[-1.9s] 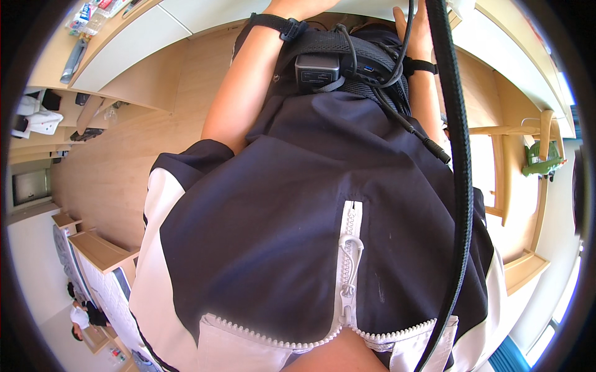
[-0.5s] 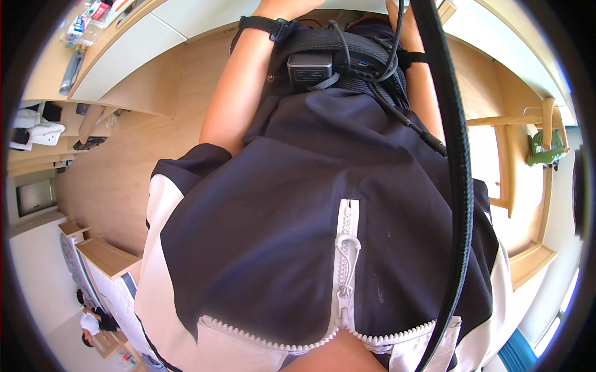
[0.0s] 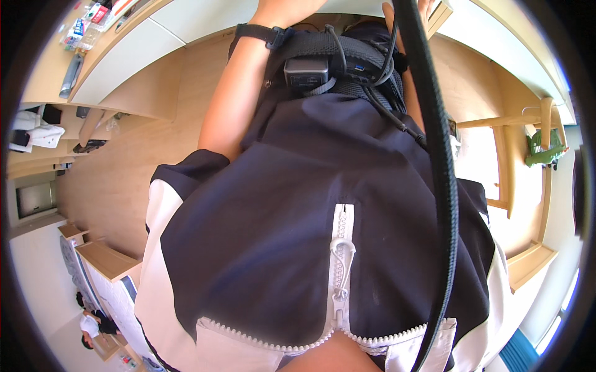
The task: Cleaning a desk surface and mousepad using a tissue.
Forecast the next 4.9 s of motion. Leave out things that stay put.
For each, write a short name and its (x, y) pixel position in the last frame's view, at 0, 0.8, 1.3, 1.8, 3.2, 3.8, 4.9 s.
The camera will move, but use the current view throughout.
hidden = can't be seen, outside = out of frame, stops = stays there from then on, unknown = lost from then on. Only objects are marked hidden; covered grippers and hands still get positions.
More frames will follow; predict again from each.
white tissue: hidden (451, 1) outside outside outside (454, 2) outside

